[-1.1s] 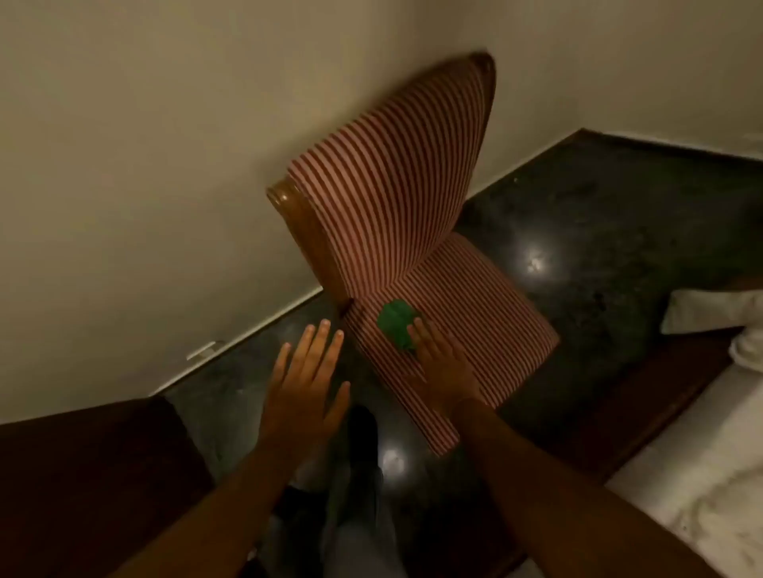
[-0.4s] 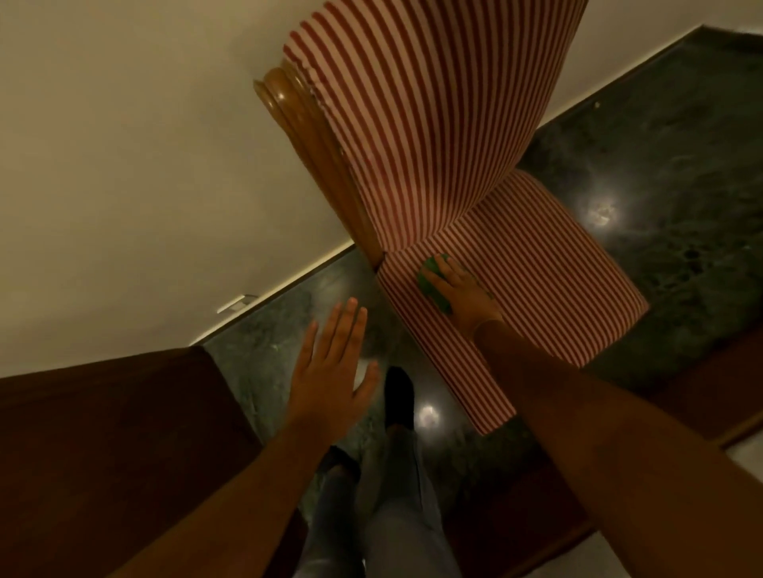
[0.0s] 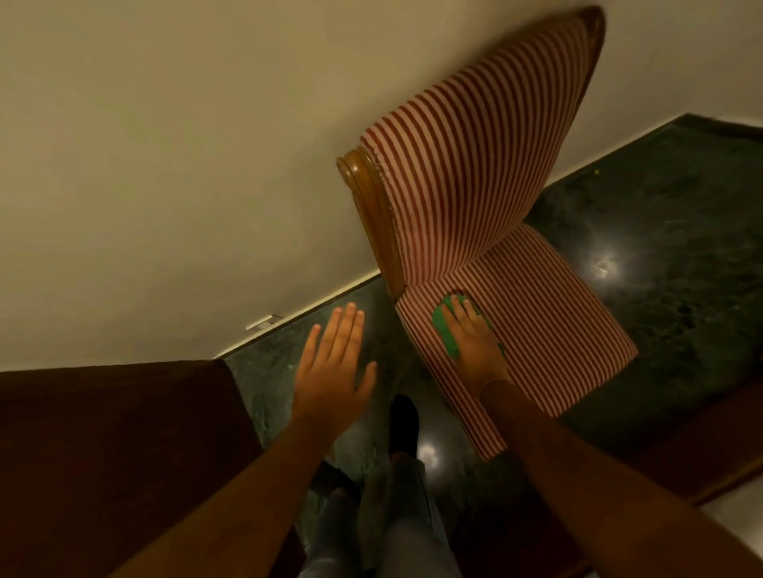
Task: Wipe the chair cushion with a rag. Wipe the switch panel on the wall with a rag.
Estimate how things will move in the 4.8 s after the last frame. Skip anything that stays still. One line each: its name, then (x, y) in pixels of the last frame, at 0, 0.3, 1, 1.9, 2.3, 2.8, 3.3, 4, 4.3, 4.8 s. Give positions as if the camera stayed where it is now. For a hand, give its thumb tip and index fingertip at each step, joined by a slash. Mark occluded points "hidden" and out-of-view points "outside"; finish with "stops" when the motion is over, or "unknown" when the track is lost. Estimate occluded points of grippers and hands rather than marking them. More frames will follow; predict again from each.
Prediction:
green rag: (455, 324) (425, 311) outside outside outside outside outside outside outside outside
left hand: (368, 360)/(351, 310) (301, 351)/(259, 294) outside unknown
right hand: (453, 347)/(449, 300) (429, 350)/(415, 281) outside unknown

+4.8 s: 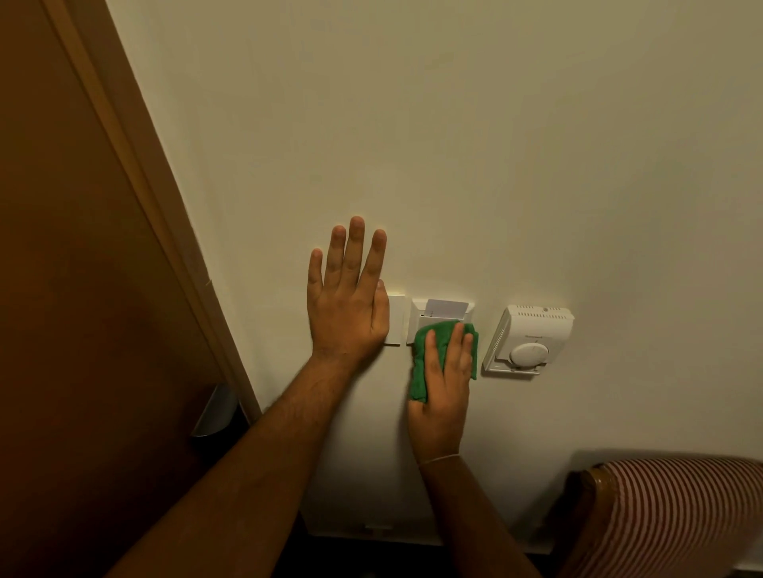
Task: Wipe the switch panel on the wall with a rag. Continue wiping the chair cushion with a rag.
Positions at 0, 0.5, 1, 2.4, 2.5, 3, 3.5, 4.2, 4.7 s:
green rag: (442, 358) (462, 360) (460, 368) (437, 347) (456, 348) (458, 369) (498, 418) outside outside
left hand: (374, 282)/(369, 226) (375, 286)/(370, 227) (375, 285)/(369, 227) (372, 284)/(369, 227) (373, 283)/(369, 227) (373, 282)/(367, 226) (424, 420)/(406, 365) outside/(555, 537) outside
right hand: (424, 376)/(439, 333) (444, 375)/(461, 338) (443, 385)/(466, 346) (421, 365)/(442, 323) (439, 366)/(462, 325) (441, 387)/(463, 343) (483, 439)/(491, 390) outside outside

